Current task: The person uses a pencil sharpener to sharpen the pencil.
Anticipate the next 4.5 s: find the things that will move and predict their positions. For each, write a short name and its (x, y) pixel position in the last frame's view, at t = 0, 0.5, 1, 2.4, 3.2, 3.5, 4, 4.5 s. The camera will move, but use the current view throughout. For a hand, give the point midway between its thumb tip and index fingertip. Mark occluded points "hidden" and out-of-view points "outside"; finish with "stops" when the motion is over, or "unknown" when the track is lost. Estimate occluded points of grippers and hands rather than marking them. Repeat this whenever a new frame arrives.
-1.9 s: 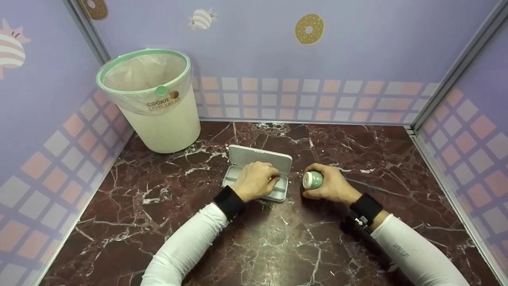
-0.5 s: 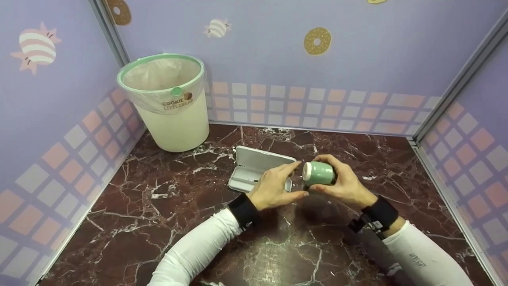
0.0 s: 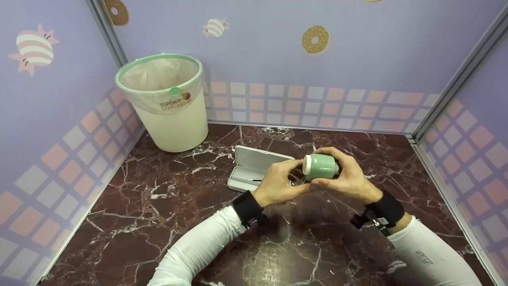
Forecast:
clear plastic shavings drawer: (308, 180) (307, 175) (304, 176) (304, 175) (260, 133) (234, 102) (189, 70) (168, 70)
left hand: (309, 172) (308, 168) (306, 171) (298, 168) (255, 129) (230, 100) (189, 68) (167, 66)
right hand: (311, 165) (312, 157) (309, 160) (321, 159) (320, 165) (319, 167) (316, 170) (313, 172)

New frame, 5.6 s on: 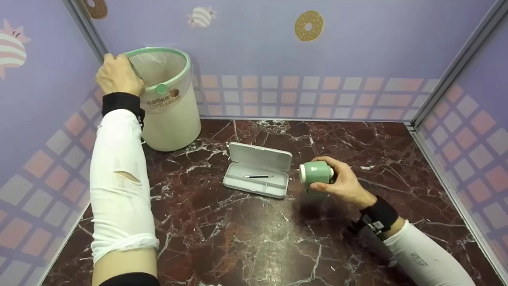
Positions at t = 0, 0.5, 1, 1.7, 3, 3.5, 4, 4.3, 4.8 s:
clear plastic shavings drawer: hidden hidden hidden hidden hidden (142, 60) (191, 78) (228, 110) (272, 155)
left hand: (127, 69) (125, 66) (137, 68) (141, 66) (135, 68) (137, 63) (185, 77) (222, 110) (265, 154)

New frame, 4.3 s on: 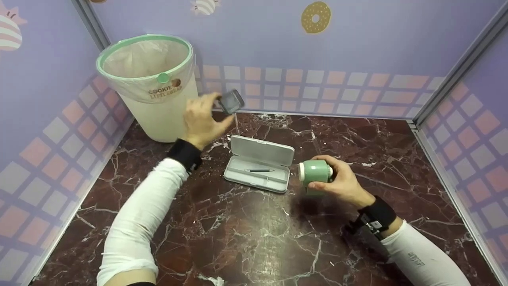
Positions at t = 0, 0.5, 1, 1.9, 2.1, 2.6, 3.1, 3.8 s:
clear plastic shavings drawer: (231, 102) (274, 149) (292, 176) (295, 182) (295, 182) (301, 180) hidden hidden
left hand: (225, 102) (267, 147) (285, 175) (297, 178) (300, 178) (306, 176) (307, 168) (305, 169)

